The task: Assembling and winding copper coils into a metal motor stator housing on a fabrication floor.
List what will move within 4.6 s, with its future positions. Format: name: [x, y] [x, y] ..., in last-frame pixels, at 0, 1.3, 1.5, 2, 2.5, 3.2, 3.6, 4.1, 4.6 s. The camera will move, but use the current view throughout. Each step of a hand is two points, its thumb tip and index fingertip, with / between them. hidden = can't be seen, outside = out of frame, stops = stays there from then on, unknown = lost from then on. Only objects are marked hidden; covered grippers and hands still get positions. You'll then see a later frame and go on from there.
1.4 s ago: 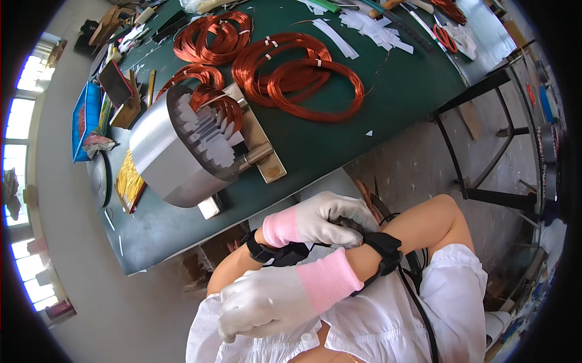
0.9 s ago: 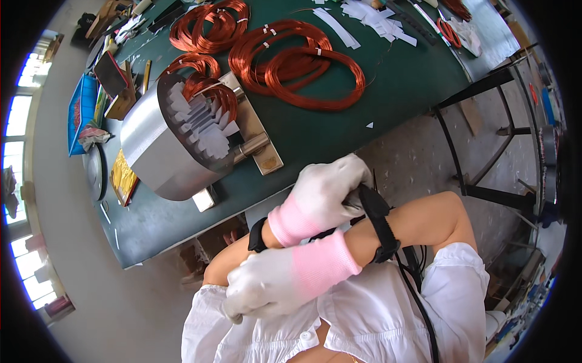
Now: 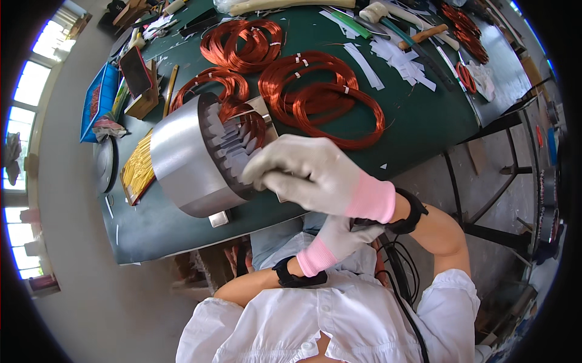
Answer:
silver metal stator housing: [205, 154] [205, 154] [205, 154] [205, 154] [205, 154] [205, 154] [205, 154] [205, 154] [192, 166]
copper wire coil: [338, 116] [338, 116] [345, 143] [346, 173] [325, 180] [277, 140] [275, 150] [262, 148] hidden
left hand: [380, 228]/[376, 206] [325, 143]/[301, 111] [318, 172]/[328, 165] [300, 194]/[325, 198] [270, 210]/[283, 184] [182, 190]/[192, 177] [182, 186]/[188, 174] [168, 193]/[172, 180] [186, 174]/[192, 161]
right hand: [270, 179]/[252, 171] [333, 107]/[305, 106] [357, 98]/[349, 69] [339, 196]/[335, 187] [331, 222]/[318, 216] [282, 170]/[299, 115] [272, 177]/[277, 126] [296, 125]/[288, 118] [246, 116]/[226, 76]

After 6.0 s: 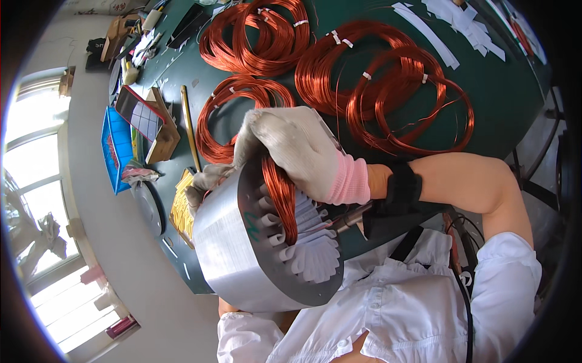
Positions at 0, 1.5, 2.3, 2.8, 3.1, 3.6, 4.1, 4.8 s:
silver metal stator housing: [264, 231] [264, 212] stops
copper wire coil: [279, 191] [298, 171] stops
white insulation paper strip: [426, 34] [426, 34] [435, 46] [419, 160] [382, 250] [387, 246] [374, 251] [342, 179]
left hand: [256, 182]/[256, 164] [249, 229]/[242, 213] [372, 251]/[375, 245] [372, 263]/[372, 247] [354, 256]/[372, 262] [348, 260]/[361, 239] [371, 257]/[386, 256] [326, 268]/[300, 233]
right hand: [252, 130]/[250, 152] [414, 31]/[422, 20] [419, 25]/[424, 15] [486, 37]/[473, 26] [390, 261]/[382, 249] [387, 258]/[371, 240] [388, 251]/[369, 232] [354, 179]/[350, 167]

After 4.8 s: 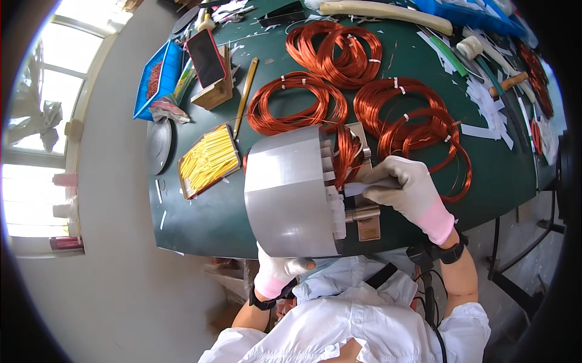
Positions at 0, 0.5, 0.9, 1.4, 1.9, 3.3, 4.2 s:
silver metal stator housing: [293, 192] [293, 192] [320, 198] [328, 185] [328, 185] [328, 185] [299, 191]
left hand: [317, 263]/[299, 229] [327, 247]/[311, 218] [340, 247]/[302, 196] [318, 223]/[302, 179] [313, 187]/[312, 171] [297, 190]/[299, 183] [291, 129]/[301, 127]
right hand: [371, 194]/[371, 183] [371, 197]/[370, 181] [367, 195]/[365, 186] [373, 175]/[368, 161] [392, 167]/[388, 146] [366, 182]/[365, 173] [411, 178]/[403, 174]

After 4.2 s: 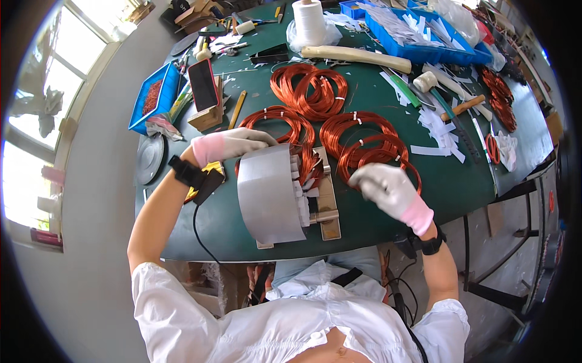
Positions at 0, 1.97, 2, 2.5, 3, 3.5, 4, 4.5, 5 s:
copper wire coil: [391, 180] [393, 172] [395, 166] [436, 91] [418, 101] [397, 85] [385, 80] [358, 74] [380, 108]
left hand: [268, 148]/[276, 148] [247, 34]/[253, 32] [273, 15]/[274, 16] [422, 57]/[416, 39] [410, 65]/[402, 59] [381, 54]/[368, 55] [376, 46]/[366, 65] [336, 61]/[340, 91] [313, 174]/[310, 163]
right hand: [362, 184]/[356, 183] [401, 150]/[404, 139] [403, 148]/[406, 139] [466, 63]/[456, 76] [448, 67]/[426, 81] [340, 81]/[352, 57] [350, 115]/[343, 109] [343, 99]/[366, 54] [366, 139]/[384, 95]

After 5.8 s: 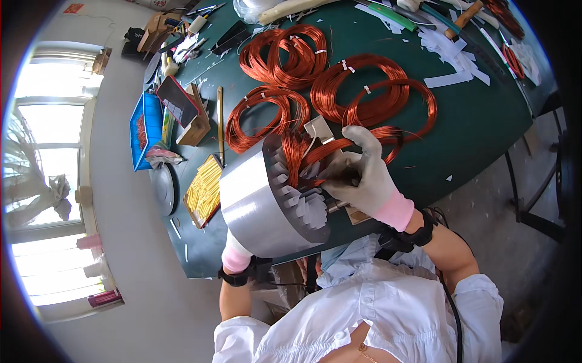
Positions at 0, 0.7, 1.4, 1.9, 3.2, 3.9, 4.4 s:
copper wire coil: [350, 159] [352, 159] [358, 155] [325, 174] [312, 165] [302, 148] [312, 153]
left hand: [259, 197]/[253, 180] [270, 182]/[267, 169] [278, 172]/[277, 161] [239, 216]/[243, 205] [262, 197]/[237, 180] [272, 165]/[251, 146] [238, 152]/[263, 143]
right hand: [333, 184]/[348, 128] [330, 191]/[342, 134] [333, 197]/[305, 169] [340, 181]/[335, 173] [327, 140]/[309, 110] [313, 151]/[288, 116] [309, 114]/[292, 127]

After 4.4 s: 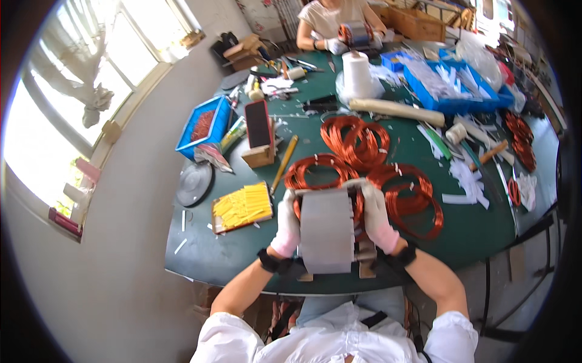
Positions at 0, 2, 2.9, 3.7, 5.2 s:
white insulation paper strip: [457, 199] [439, 271] [347, 279] [349, 278] [365, 224]
left hand: [290, 190]/[311, 194] [304, 297]/[308, 287] [335, 293]/[340, 303] [328, 291]/[335, 293] [293, 273]/[275, 240]
right hand: [365, 185]/[346, 190] [424, 288]/[427, 276] [354, 293]/[355, 282] [347, 289]/[348, 276] [364, 242]/[365, 232]

